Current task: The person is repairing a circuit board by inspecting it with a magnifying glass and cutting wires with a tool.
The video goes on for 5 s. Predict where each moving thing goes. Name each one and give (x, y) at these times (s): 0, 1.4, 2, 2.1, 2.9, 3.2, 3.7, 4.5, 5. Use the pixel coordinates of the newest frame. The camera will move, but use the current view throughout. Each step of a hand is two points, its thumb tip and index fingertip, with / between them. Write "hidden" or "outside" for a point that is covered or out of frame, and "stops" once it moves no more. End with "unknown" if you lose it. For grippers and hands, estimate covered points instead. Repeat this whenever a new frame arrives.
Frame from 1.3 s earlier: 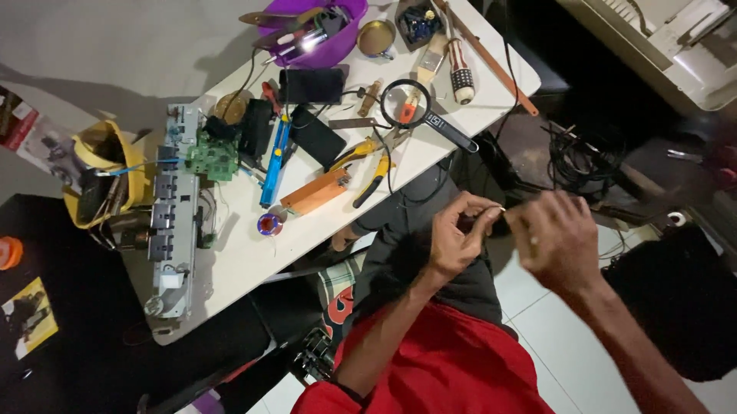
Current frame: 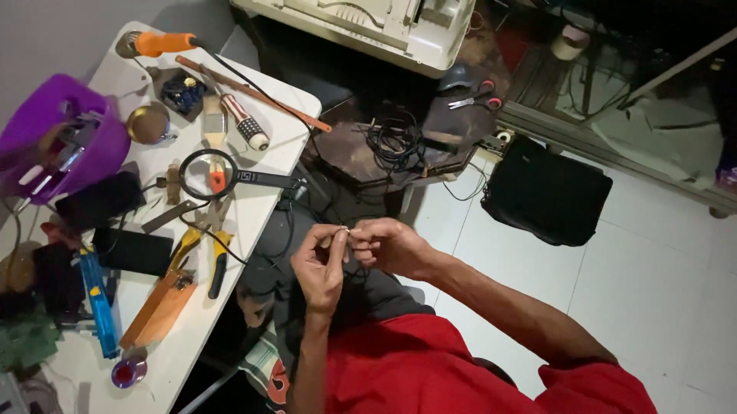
thin black wire: (348, 231) (346, 222) (344, 219) (346, 218) (345, 215) (348, 212) (345, 204) (345, 201) (329, 198)
left hand: (342, 229)/(347, 231) (341, 222)/(347, 225) (338, 218)/(341, 220) (340, 218)/(344, 223) (343, 216)/(347, 219) (344, 212)/(346, 214) (341, 206)/(346, 207) (332, 198)/(339, 199) (323, 200)/(328, 200)
right hand: (355, 233)/(359, 239) (357, 221)/(356, 219) (361, 220)/(363, 210) (353, 219)/(354, 212) (354, 216)/(353, 214) (357, 214)/(353, 218) (353, 204)/(353, 202) (348, 204)/(354, 211) (338, 208)/(337, 198)

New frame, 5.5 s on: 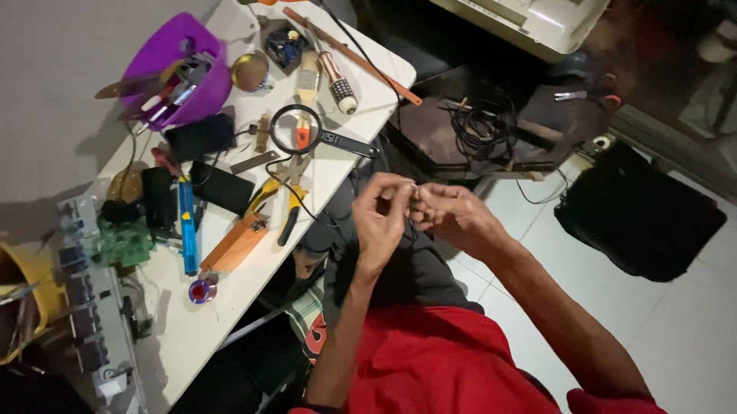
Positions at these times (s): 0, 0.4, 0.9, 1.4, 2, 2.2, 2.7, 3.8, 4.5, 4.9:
orange soldering iron: outside outside outside outside outside (271, 14) (299, 27) (378, 169) (385, 165) (378, 167)
thin black wire: (415, 187) (397, 179) (398, 184) (358, 171) (291, 144) (289, 140) (306, 135) (335, 132) stops
left hand: (403, 181)/(404, 181) (390, 177)/(396, 179) (398, 188)/(398, 183) (356, 175)/(358, 177) (290, 149)/(292, 140) (290, 146)/(293, 143) (308, 135)/(313, 138) (332, 129)/(336, 138) stops
right hand: (421, 194)/(411, 198) (409, 185)/(410, 172) (400, 186)/(401, 182) (413, 142)/(411, 142) (293, 76)/(310, 42) (270, 41)/(298, 7) (305, 46)/(304, 23) (384, 180)/(390, 172) (392, 175)/(399, 168) (385, 177)/(390, 170)

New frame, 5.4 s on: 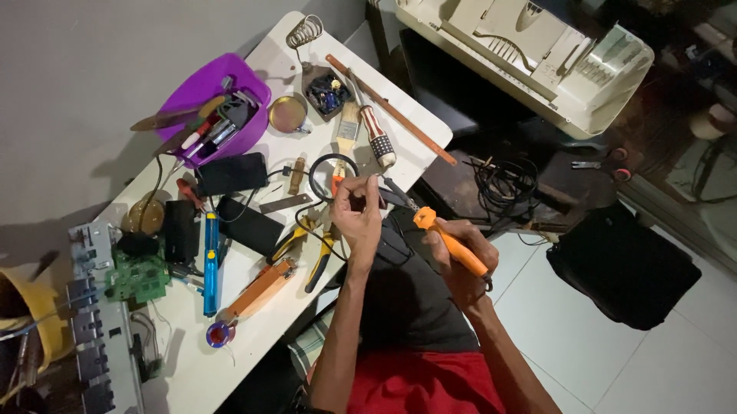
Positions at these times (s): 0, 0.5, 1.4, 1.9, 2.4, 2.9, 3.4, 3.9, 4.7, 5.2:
orange soldering iron: (427, 220) (426, 221) (434, 217) (431, 217) (438, 217) (434, 217) (441, 215) (434, 216) (449, 210) (438, 217)

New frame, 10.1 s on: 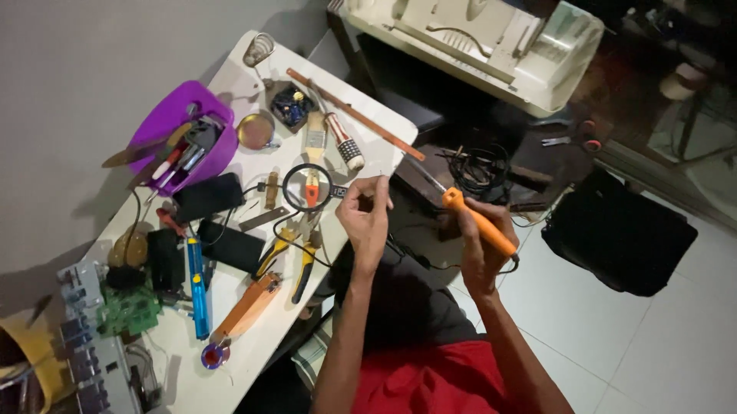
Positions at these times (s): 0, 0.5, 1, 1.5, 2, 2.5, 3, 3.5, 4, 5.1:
thin black wire: (383, 177) (398, 164) (392, 162) (395, 162) (394, 163) (393, 164) (388, 163) stops
left hand: (382, 177)/(386, 185) (396, 166)/(402, 172) (391, 165)/(397, 172) (391, 164)/(398, 171) (391, 163)/(399, 173) (389, 164)/(395, 176) (385, 166)/(393, 174) stops
right hand: (464, 209)/(467, 203) (466, 215)/(472, 207) (460, 216)/(465, 209) (455, 214)/(461, 207) (464, 213)/(467, 204) (458, 210)/(462, 202) (452, 214)/(457, 205) (453, 209)/(456, 201) (449, 214)/(451, 208) (459, 213)/(462, 206)

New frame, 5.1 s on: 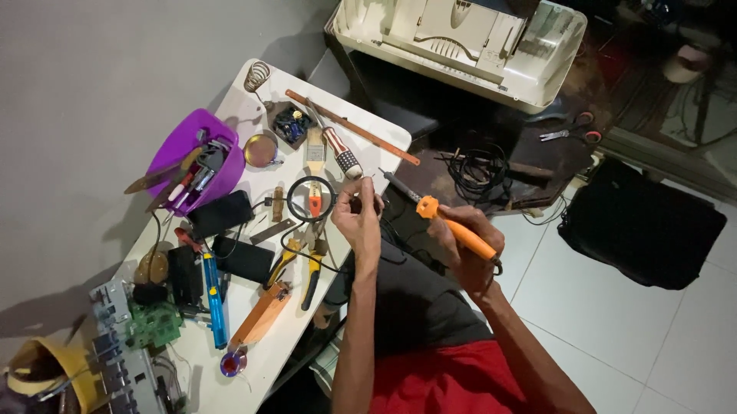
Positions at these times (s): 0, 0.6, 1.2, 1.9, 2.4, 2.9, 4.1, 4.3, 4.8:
orange soldering iron: (430, 209) (425, 209) (419, 210) (421, 213) (425, 211) (426, 209) (425, 211) (427, 211) (395, 168)
thin black wire: (368, 177) (366, 178) (366, 177) (367, 179) (367, 180) (366, 181) (370, 180) (368, 180) (328, 199)
left hand: (366, 181)/(372, 185) (361, 181)/(373, 193) (359, 179)/(372, 193) (362, 182)/(372, 197) (363, 182)/(373, 197) (363, 181)/(373, 196) (367, 183)/(375, 189) (365, 182)/(374, 193) (328, 199)/(338, 210)
right hand: (437, 218)/(440, 211) (430, 218)/(432, 210) (426, 220)/(430, 213) (427, 222)/(429, 215) (431, 220)/(434, 212) (431, 215)/(433, 208) (431, 215)/(432, 208) (435, 217)/(438, 209) (401, 176)/(405, 165)

